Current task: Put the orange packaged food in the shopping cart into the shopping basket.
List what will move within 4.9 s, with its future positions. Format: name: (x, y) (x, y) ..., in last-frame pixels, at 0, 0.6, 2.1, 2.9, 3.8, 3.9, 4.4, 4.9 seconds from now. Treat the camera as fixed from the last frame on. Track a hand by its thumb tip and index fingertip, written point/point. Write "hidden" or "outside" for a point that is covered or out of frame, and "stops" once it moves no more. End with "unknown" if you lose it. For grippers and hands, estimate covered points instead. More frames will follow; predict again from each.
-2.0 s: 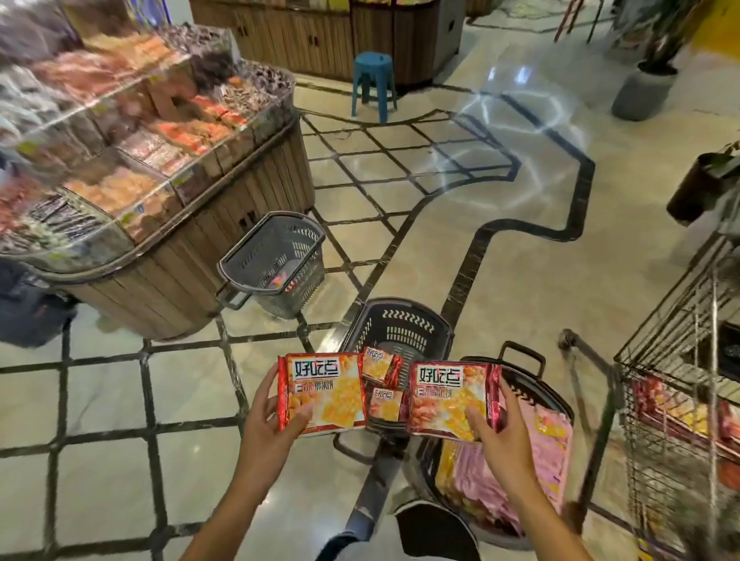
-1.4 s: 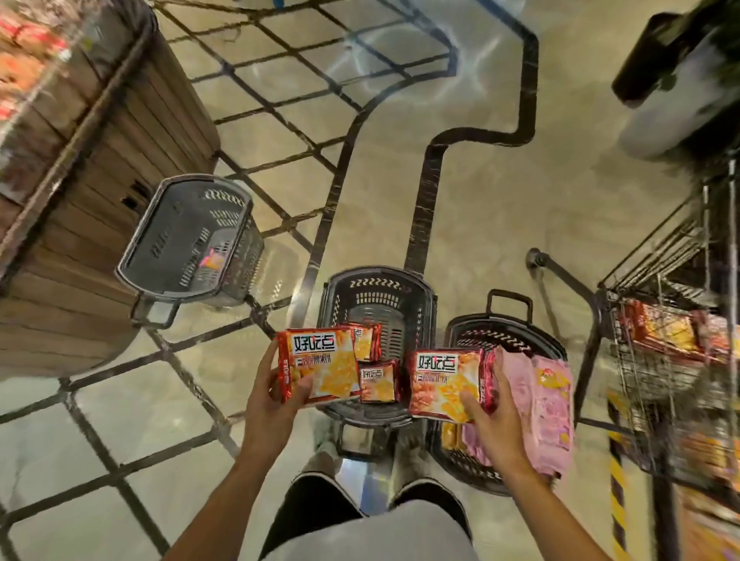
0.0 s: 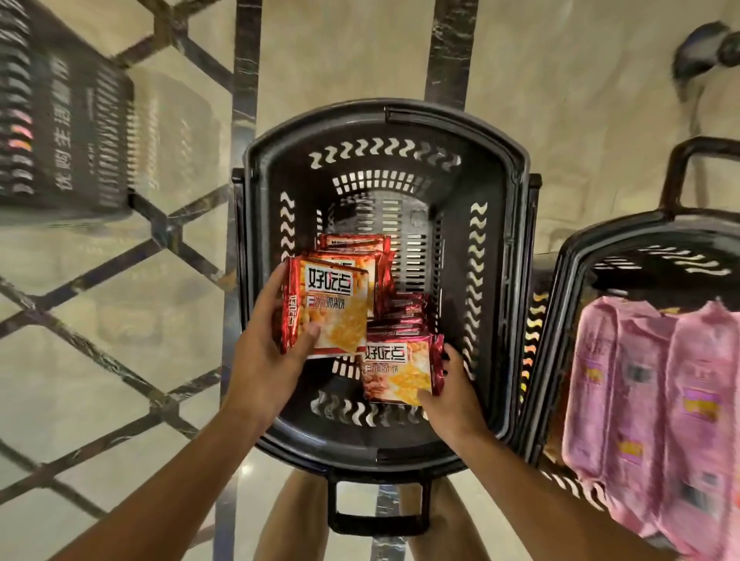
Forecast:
orange biscuit packet: (327, 307) (343, 292) stops
left hand: (319, 326)/(284, 267) (319, 327)/(312, 257) unknown
right hand: (422, 393)/(445, 346) (410, 397)/(420, 352) unknown

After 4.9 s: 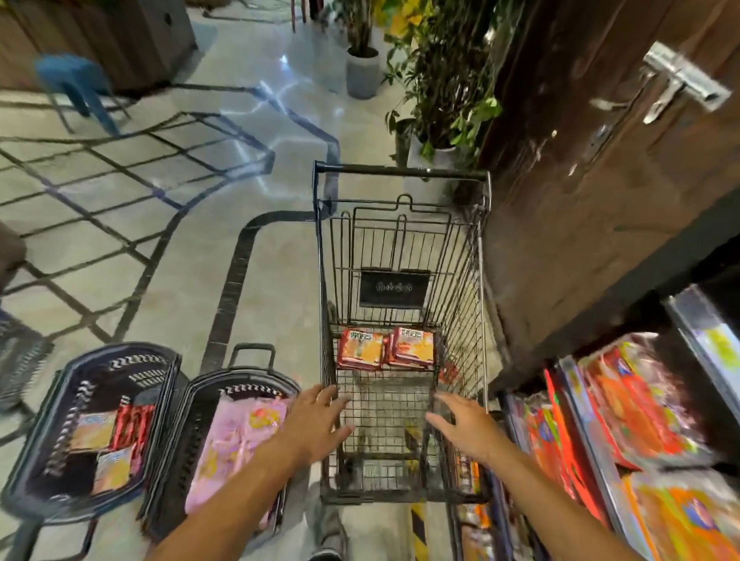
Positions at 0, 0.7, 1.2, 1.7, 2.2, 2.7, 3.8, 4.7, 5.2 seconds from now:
orange biscuit packet: (362, 348) (362, 348) (362, 348) (364, 346) (364, 351) (376, 348) (323, 359) outside outside
orange biscuit packet with crimson edges: (413, 346) (413, 346) (413, 346) (414, 351) (418, 359) (418, 360) (435, 385) outside outside
left hand: (363, 422)/(348, 391) (377, 355)/(367, 344) (372, 362)/(366, 351) (369, 344)/(361, 335) (366, 352)/(351, 333) (371, 357)/(366, 341) (312, 384)/(291, 346) outside outside
right hand: (425, 412)/(435, 393) (425, 359)/(434, 353) (413, 343)/(438, 344) (407, 352)/(431, 358) (416, 367)/(431, 363) (415, 368)/(432, 365) (448, 404)/(470, 383) outside/(276, 533) outside

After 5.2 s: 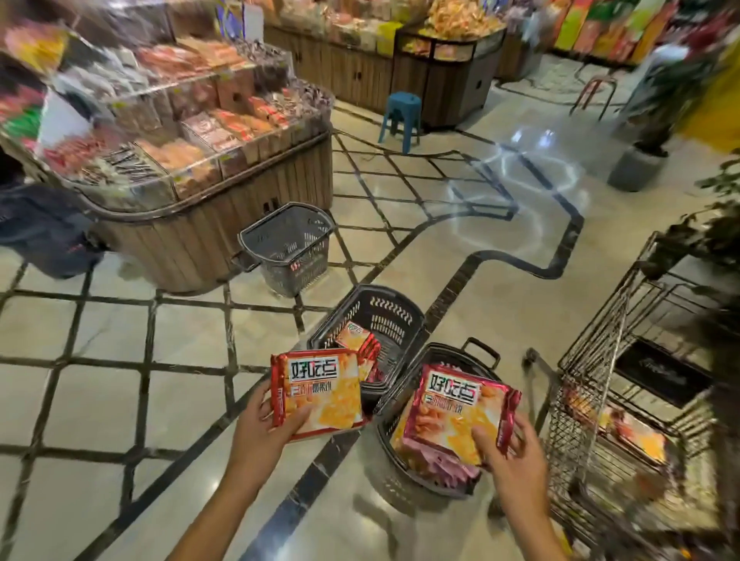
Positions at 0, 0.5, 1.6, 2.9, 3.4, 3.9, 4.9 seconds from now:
orange biscuit packet: (318, 392) (303, 325) (333, 266) (361, 325) stops
orange biscuit packet with crimson edges: (460, 414) (411, 347) (378, 294) (359, 366) stops
left hand: (311, 406)/(286, 375) (296, 329)/(277, 309) (330, 263)/(327, 254) (356, 323)/(357, 313) (348, 341)/(357, 329) (349, 319)/(356, 311) (364, 281)/(385, 277)
right hand: (476, 430)/(502, 409) (417, 351)/(439, 345) (378, 289)/(395, 295) (367, 365)/(383, 360) (365, 362)/(374, 356) (373, 344)/(384, 343) (394, 343)/(414, 344)

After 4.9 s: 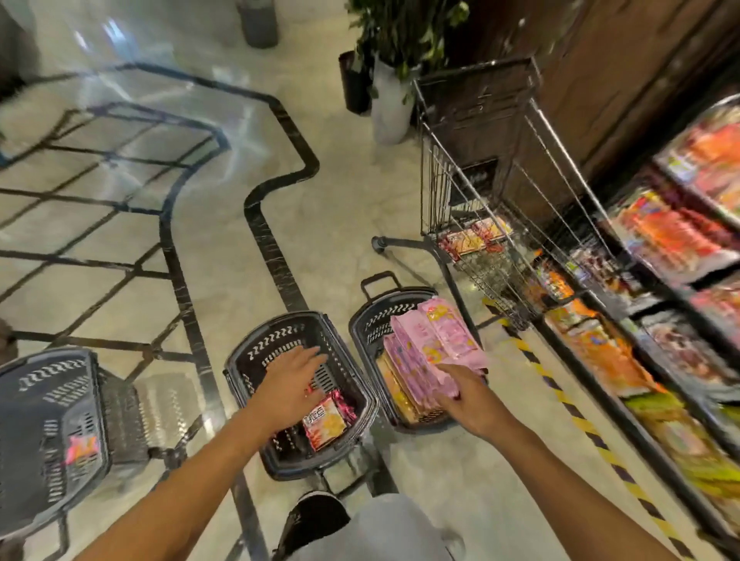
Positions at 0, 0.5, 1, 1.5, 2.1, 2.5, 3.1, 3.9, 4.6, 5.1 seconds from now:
left hand: (322, 392)/(324, 355) (604, 438)/(565, 394) (693, 392)/(651, 352) (654, 287)/(619, 272) (618, 231)/(586, 217) (590, 228)/(565, 214) (541, 223)/(520, 215) (492, 249)/(475, 244) (478, 238)/(462, 238) (477, 242)/(451, 244)
right hand: (438, 400)/(439, 373) (707, 465)/(701, 431) outside outside/(735, 302) (681, 210)/(654, 209) (625, 206)/(606, 198) (576, 208)/(564, 202) (495, 226)/(502, 222) (500, 228)/(501, 228) (503, 232)/(504, 232)

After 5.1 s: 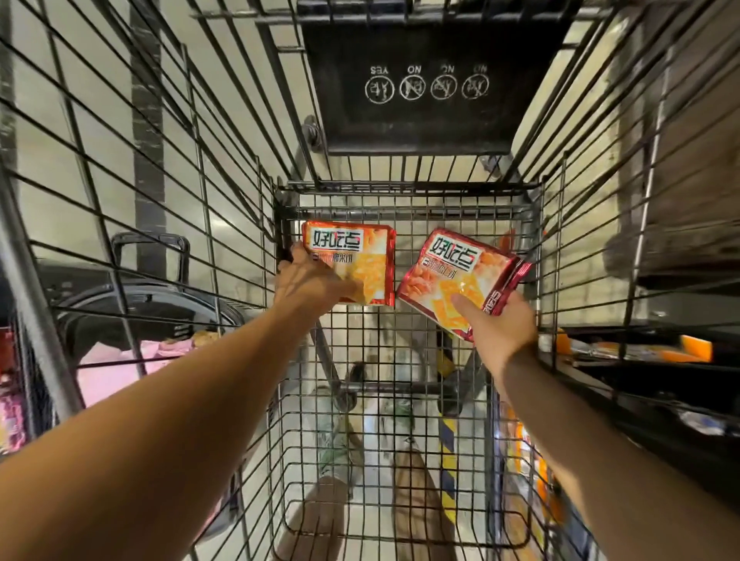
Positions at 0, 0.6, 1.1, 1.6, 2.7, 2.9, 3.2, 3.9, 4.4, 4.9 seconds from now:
orange biscuit packet: (349, 264) (369, 281) hidden hidden hidden hidden hidden hidden outside outside
orange biscuit packet with crimson edges: (461, 285) (474, 307) hidden hidden hidden hidden hidden hidden outside outside
left hand: (368, 289)/(313, 254) (369, 317)/(337, 245) unknown
right hand: (455, 299)/(473, 290) (469, 326)/(527, 294) unknown

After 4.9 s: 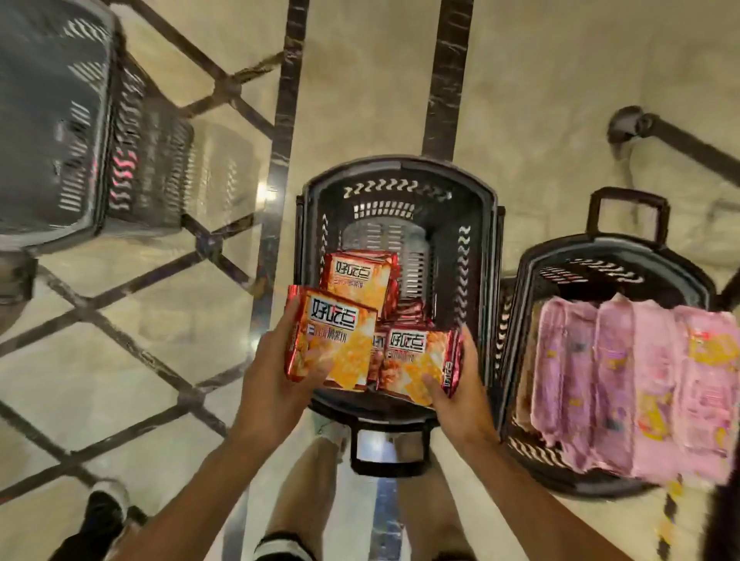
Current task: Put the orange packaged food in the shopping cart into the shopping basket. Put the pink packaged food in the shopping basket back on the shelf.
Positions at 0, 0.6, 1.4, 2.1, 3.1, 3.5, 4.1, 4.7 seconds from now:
orange biscuit packet: (333, 339) (351, 299) (356, 293) stops
orange biscuit packet with crimson edges: (419, 365) (398, 358) (398, 361) stops
left hand: (337, 358)/(305, 299) (358, 312)/(322, 266) (355, 329)/(350, 283) (390, 384)/(371, 324) unknown
right hand: (424, 372)/(463, 325) (416, 368)/(430, 325) (423, 372)/(431, 326) (506, 402)/(511, 347) outside outside outside outside

